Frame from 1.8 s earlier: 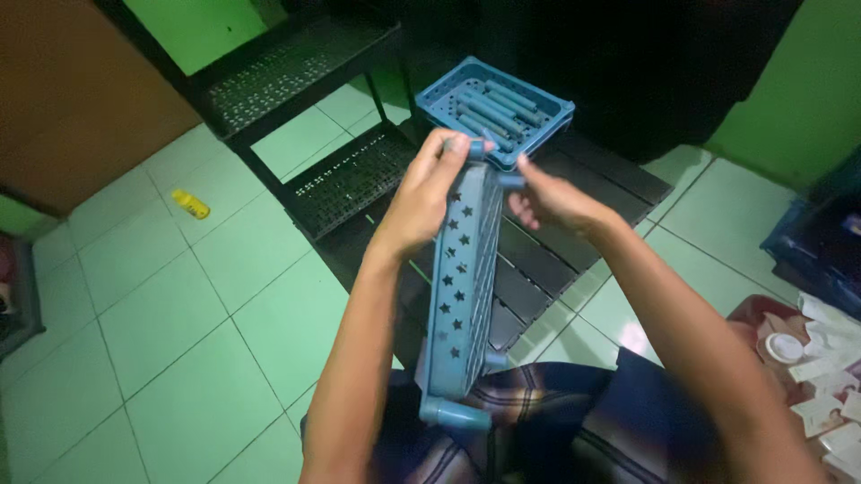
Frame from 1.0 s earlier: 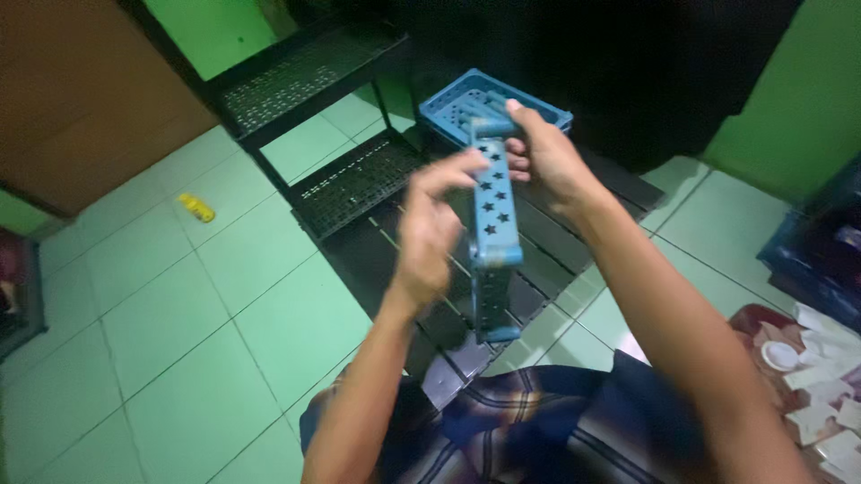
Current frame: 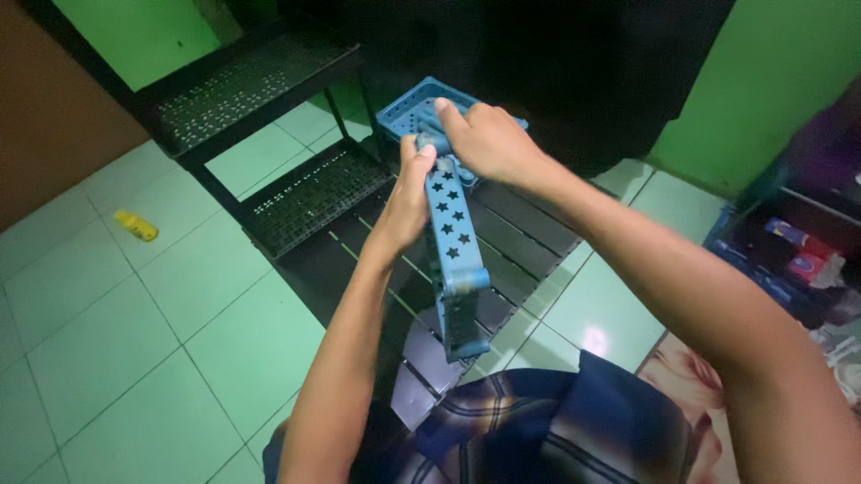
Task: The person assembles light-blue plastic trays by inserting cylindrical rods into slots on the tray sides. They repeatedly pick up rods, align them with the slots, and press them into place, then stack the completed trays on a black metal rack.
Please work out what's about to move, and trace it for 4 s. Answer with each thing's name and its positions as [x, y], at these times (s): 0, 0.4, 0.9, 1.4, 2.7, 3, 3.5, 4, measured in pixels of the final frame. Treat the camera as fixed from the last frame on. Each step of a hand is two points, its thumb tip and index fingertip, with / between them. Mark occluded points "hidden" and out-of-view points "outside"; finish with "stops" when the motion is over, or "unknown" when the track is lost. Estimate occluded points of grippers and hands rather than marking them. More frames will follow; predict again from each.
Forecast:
light-blue star-perforated tray: [455, 249] [451, 249] [449, 246] [449, 248] [434, 246] [430, 248] [412, 256] [420, 275]
short light-blue rod: [445, 141] [439, 143] [445, 142] [457, 141] [510, 132] [473, 148] [466, 154] hidden
short light-blue rod: hidden hidden hidden hidden [464, 241] [463, 239] [459, 247] [478, 170]
short light-blue rod: [475, 348] [472, 349] [470, 348] [470, 350] [479, 341] [480, 336] [476, 347] [496, 290]
left hand: [426, 148]/[438, 151] [427, 153]/[438, 150] [422, 149]/[436, 152] [422, 151]/[435, 152] [402, 158]/[419, 165] [398, 159]/[416, 166] [371, 163]/[412, 183] [336, 230]/[391, 197]
right hand: [440, 100]/[462, 147] [454, 108]/[461, 139] [447, 115]/[461, 160] [456, 145]/[459, 142] [506, 147]/[508, 130] [479, 162]/[486, 142] [467, 210]/[481, 243] [478, 153]/[477, 191]

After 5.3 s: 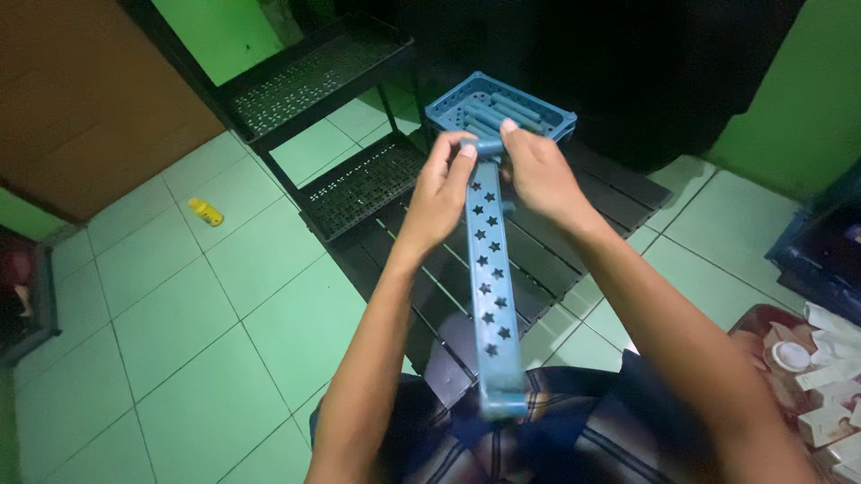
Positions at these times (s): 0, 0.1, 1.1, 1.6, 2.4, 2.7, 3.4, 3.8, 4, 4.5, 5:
light-blue star-perforated tray: [491, 276] [484, 278] [490, 282] [489, 285] [490, 285] [491, 287] [491, 286] [491, 285] [489, 284] [491, 285] [477, 292]
short light-blue rod: [500, 147] [502, 164] [496, 181] [489, 182] [504, 181] [506, 180] [505, 180] [503, 179] [506, 178] [503, 179] [548, 151]
short light-blue rod: [509, 207] [510, 227] [504, 235] stops
left hand: [472, 150]/[479, 143] [473, 161]/[482, 160] [467, 174]/[475, 186] [464, 176]/[473, 190] [467, 178]/[473, 192] [469, 178]/[474, 192] [466, 177]/[473, 192] [468, 178]/[474, 190] [468, 177]/[474, 191] [465, 178]/[471, 190] [451, 182]/[466, 194]
right hand: [510, 124]/[501, 165] [510, 138]/[504, 181] [492, 141]/[501, 181] [485, 153]/[497, 183] [504, 179]/[502, 187] [506, 183]/[500, 176] [513, 176]/[505, 177] [509, 174]/[503, 176] [505, 176]/[499, 175] [503, 171]/[501, 187] [538, 153]/[549, 141]

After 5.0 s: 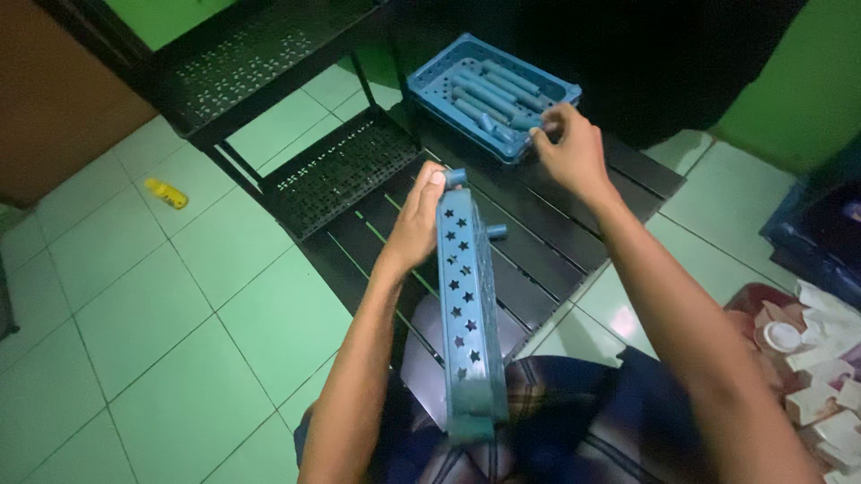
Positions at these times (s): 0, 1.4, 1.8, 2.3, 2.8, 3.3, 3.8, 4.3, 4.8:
light-blue star-perforated tray: [467, 298] [487, 249] [495, 238] [484, 241] [478, 245] stops
short light-blue rod: [498, 231] [514, 113] [511, 121] [501, 124] [486, 130] [487, 131] [501, 127] [498, 135] [520, 135]
left hand: [435, 173]/[453, 185] [468, 310]/[492, 208] [413, 158]/[432, 102] [460, 135]/[480, 113] [453, 139]/[467, 144] [457, 142]/[468, 144] stops
right hand: [534, 132]/[546, 118] [527, 78]/[514, 130] [520, 92]/[515, 143] [512, 62]/[499, 138] [491, 82]/[501, 123] [504, 89]/[506, 121] [512, 66]/[508, 141] [514, 108]/[525, 136] [510, 149]/[524, 123]

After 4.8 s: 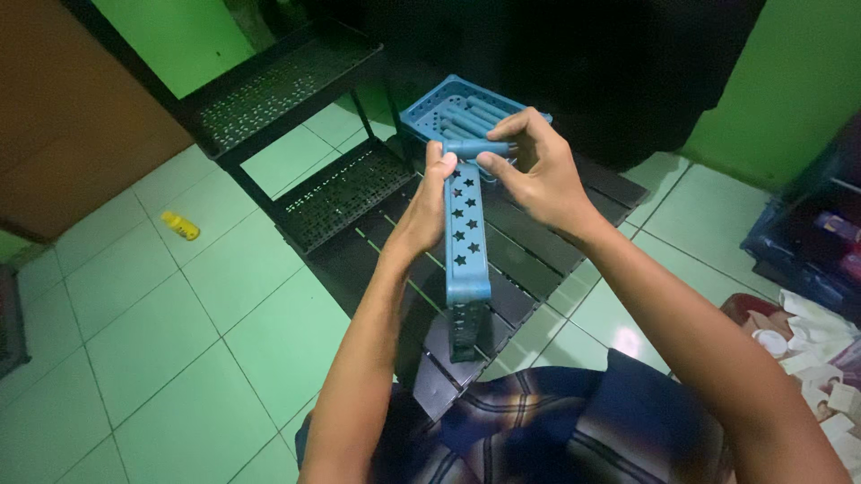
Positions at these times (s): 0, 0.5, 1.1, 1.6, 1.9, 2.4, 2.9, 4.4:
light-blue star-perforated tray: [465, 247] [462, 251] [467, 244] [467, 243] [467, 236] [470, 216] [461, 214] [480, 241]
left hand: [446, 159]/[458, 163] [444, 160]/[457, 166] [444, 159]/[461, 162] [451, 162]/[465, 162] [452, 162]/[465, 163] [452, 163]/[465, 167] [441, 162]/[454, 171] [463, 204]/[451, 192]
right hand: [486, 160]/[497, 138] [486, 152]/[485, 145] [490, 147]/[480, 156] [485, 146]/[478, 149] [489, 142]/[475, 145] [492, 160]/[488, 142] [501, 151]/[509, 132] [550, 256]/[547, 238]

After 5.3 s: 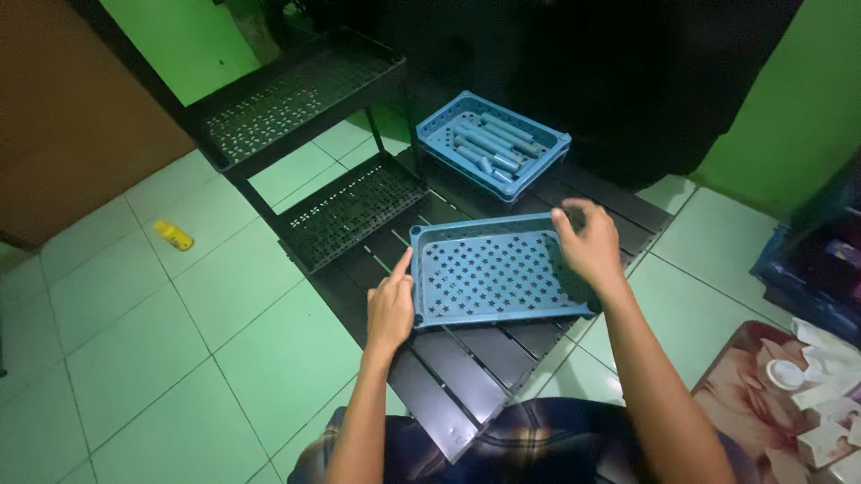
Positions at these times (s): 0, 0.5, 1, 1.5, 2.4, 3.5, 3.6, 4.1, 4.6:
light-blue star-perforated tray: [498, 272] [480, 298] [480, 298] [480, 298] [480, 298] [480, 298] [480, 298] [480, 298] [489, 329]
stacked light-blue trays holding rods: [492, 145] [490, 145] [504, 147] [526, 136] [489, 236] [498, 251] [499, 252] [495, 255] [494, 258]
left hand: [405, 278]/[408, 250] [408, 284]/[407, 252] [405, 285]/[403, 253] [400, 288]/[400, 253] [390, 274]/[409, 262] [390, 280]/[411, 283] [390, 281]/[410, 282] [390, 281]/[410, 285] [400, 282]/[402, 286]
right hand: [553, 213]/[565, 203] [522, 166]/[521, 180] [553, 161]/[553, 176] [604, 149]/[591, 170] [588, 233]/[577, 242] [589, 253]/[580, 255] stops

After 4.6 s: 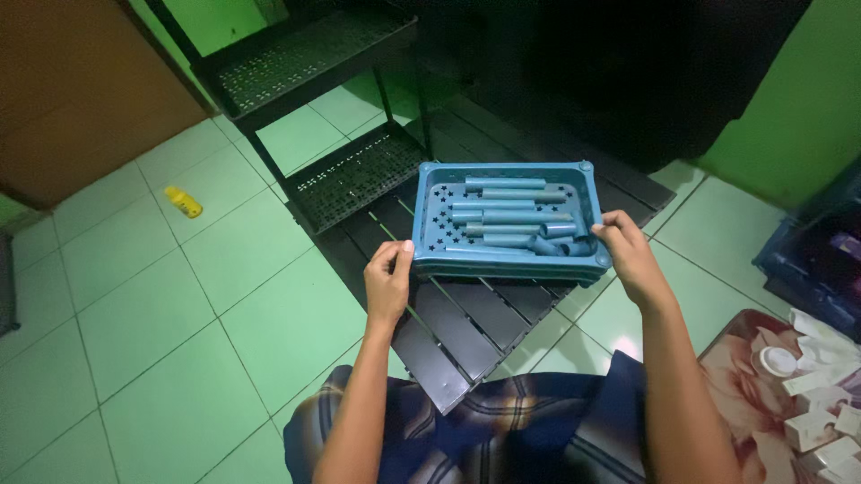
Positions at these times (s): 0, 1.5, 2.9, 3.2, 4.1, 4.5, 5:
light-blue star-perforated tray: [506, 276] [540, 191] [481, 133] stops
stacked light-blue trays holding rods: [509, 218] [551, 158] [486, 104] stops
left hand: [408, 246]/[409, 251] [388, 240]/[413, 240] [403, 243]/[421, 242] [416, 245]/[408, 237] [144, 87]/[105, 81] outside outside
right hand: [599, 228]/[593, 230] [614, 187]/[603, 208] [537, 154]/[555, 162] [505, 201]/[528, 187] [440, 49]/[453, 17] outside outside

